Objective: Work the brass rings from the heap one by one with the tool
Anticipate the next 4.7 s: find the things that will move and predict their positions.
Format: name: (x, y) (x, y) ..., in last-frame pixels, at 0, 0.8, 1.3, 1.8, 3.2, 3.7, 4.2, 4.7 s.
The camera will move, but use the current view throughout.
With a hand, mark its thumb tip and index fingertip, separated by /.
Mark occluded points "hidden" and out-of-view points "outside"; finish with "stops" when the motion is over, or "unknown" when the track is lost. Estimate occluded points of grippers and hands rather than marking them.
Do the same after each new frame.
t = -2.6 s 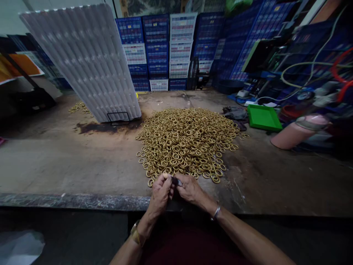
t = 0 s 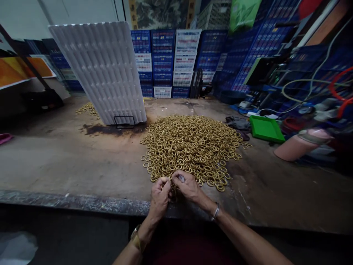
small dark-bladed hand tool: (181, 178) (185, 178) (178, 185) (179, 170) (187, 176) (186, 177) (179, 186) (185, 174)
handful of brass rings: (170, 190) (175, 196) (174, 193) (165, 196) (175, 196) (174, 198) (171, 194) (172, 198)
left hand: (171, 180)/(171, 184) (174, 183)/(175, 188) (175, 186)/(175, 191) (166, 183)/(168, 185) (178, 180)/(177, 184) (176, 181)/(176, 186) (175, 180)/(174, 185) (174, 183)/(175, 188)
right hand: (173, 177)/(173, 181) (179, 179)/(178, 183) (182, 188)/(179, 189) (180, 172)/(178, 170) (178, 176)/(180, 181) (177, 178)/(177, 181) (181, 187)/(178, 191) (187, 178)/(183, 176)

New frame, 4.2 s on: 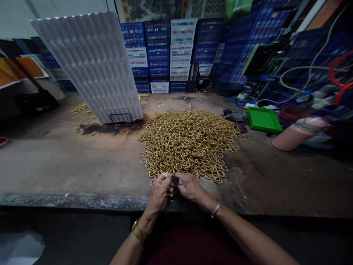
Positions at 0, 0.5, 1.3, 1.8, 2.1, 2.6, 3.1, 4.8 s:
small dark-bladed hand tool: (177, 180) (183, 169) (180, 152) (186, 168) (184, 171) (184, 172) (185, 171) (184, 147)
left hand: (172, 176)/(171, 180) (171, 178)/(172, 183) (168, 177)/(169, 179) (171, 171)/(171, 170) (173, 173)/(175, 174) (175, 175)/(175, 179) (172, 176)/(173, 181) unknown
right hand: (179, 182)/(176, 186) (185, 172)/(181, 171) (182, 153)/(179, 152) (179, 170)/(178, 172) (176, 171)/(178, 177) (175, 173)/(178, 178) (177, 173)/(177, 177) (184, 148)/(184, 145)

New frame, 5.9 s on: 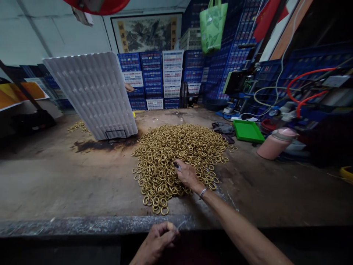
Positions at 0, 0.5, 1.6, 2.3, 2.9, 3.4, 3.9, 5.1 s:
small dark-bladed hand tool: (177, 166) (176, 166) (189, 186) (188, 190) (189, 198) (184, 215) (188, 197) (190, 196)
brass ring: hidden hidden (178, 191) (178, 196) (181, 203) (180, 211) (181, 219) hidden
left hand: (176, 232)/(178, 238) (182, 219)/(182, 224) (177, 192)/(178, 194) (179, 197)/(178, 203) (183, 207)/(183, 212) (183, 212)/(181, 217) (183, 222)/(184, 229) (180, 214)/(180, 205)
right hand: (177, 168)/(175, 164) (179, 169)/(176, 167) (180, 189)/(180, 193) (180, 192)/(181, 196) (181, 199)/(181, 205) (188, 219)/(184, 221) (188, 200)/(184, 194) (182, 201)/(182, 204)

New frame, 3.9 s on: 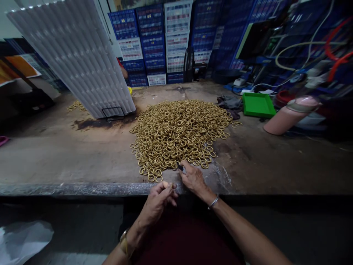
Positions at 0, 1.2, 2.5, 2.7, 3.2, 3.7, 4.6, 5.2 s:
small dark-bladed hand tool: (181, 169) (181, 166) (173, 181) (175, 175) (175, 168) (181, 166) (178, 169) (173, 180)
handful of brass rings: hidden hidden hidden (167, 187) (160, 195) (161, 183) hidden hidden
brass ring: hidden (171, 174) (168, 179) (170, 182) hidden hidden hidden hidden
brass ring: hidden hidden hidden hidden (173, 171) (170, 174) (169, 177) (167, 178)
left hand: (172, 188)/(173, 193) (171, 182)/(171, 174) (168, 177)/(169, 185) (170, 183)/(170, 190) (163, 181)/(167, 181) (168, 178)/(169, 173) (168, 176)/(169, 183) (166, 175)/(167, 183)
right hand: (181, 171)/(178, 167) (173, 171)/(174, 174) (176, 184)/(172, 186) (179, 179)/(175, 178) (177, 170)/(175, 169) (173, 172)/(175, 172) (170, 172)/(173, 176) (175, 183)/(171, 185)

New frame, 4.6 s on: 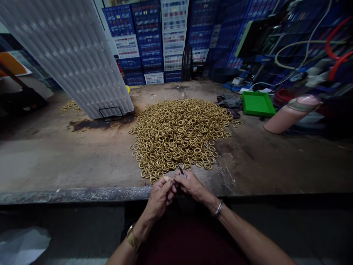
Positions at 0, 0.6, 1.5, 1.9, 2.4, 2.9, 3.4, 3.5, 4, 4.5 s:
small dark-bladed hand tool: (181, 172) (176, 182) (179, 167) (180, 175) (180, 172) (180, 173) (174, 183) (174, 183) (178, 169) (173, 168)
handful of brass rings: hidden hidden (162, 195) (167, 189) (169, 188) hidden hidden hidden (161, 195) (159, 194)
left hand: (172, 179)/(173, 187) (170, 179)/(171, 186) (165, 181)/(168, 181) (169, 177)/(170, 177) (171, 179)/(172, 185) (169, 180)/(170, 187) (167, 179)/(168, 186) (167, 179)/(167, 186) (163, 181)/(165, 187) (159, 179)/(163, 185)
right hand: (173, 175)/(177, 179) (178, 186)/(174, 188) (181, 170)/(180, 168) (178, 177)/(176, 175) (172, 174)/(174, 179) (171, 176)/(173, 179) (175, 184)/(173, 187) (176, 186)/(173, 188) (177, 173)/(174, 169) (173, 170)/(171, 168)

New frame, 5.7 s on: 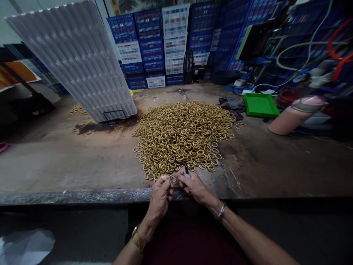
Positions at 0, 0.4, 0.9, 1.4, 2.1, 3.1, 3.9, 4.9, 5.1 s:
small dark-bladed hand tool: (187, 172) (183, 173) (183, 173) (178, 185) (187, 169) (185, 174) (184, 176) (181, 180) (177, 184)
right hand: (177, 175)/(178, 178) (173, 176)/(176, 180) (174, 176)/(176, 181) (179, 186)/(177, 189) (187, 171)/(186, 167) (184, 178)/(184, 172) (176, 178)/(177, 182) (179, 181)/(176, 183) (181, 188)/(176, 188)

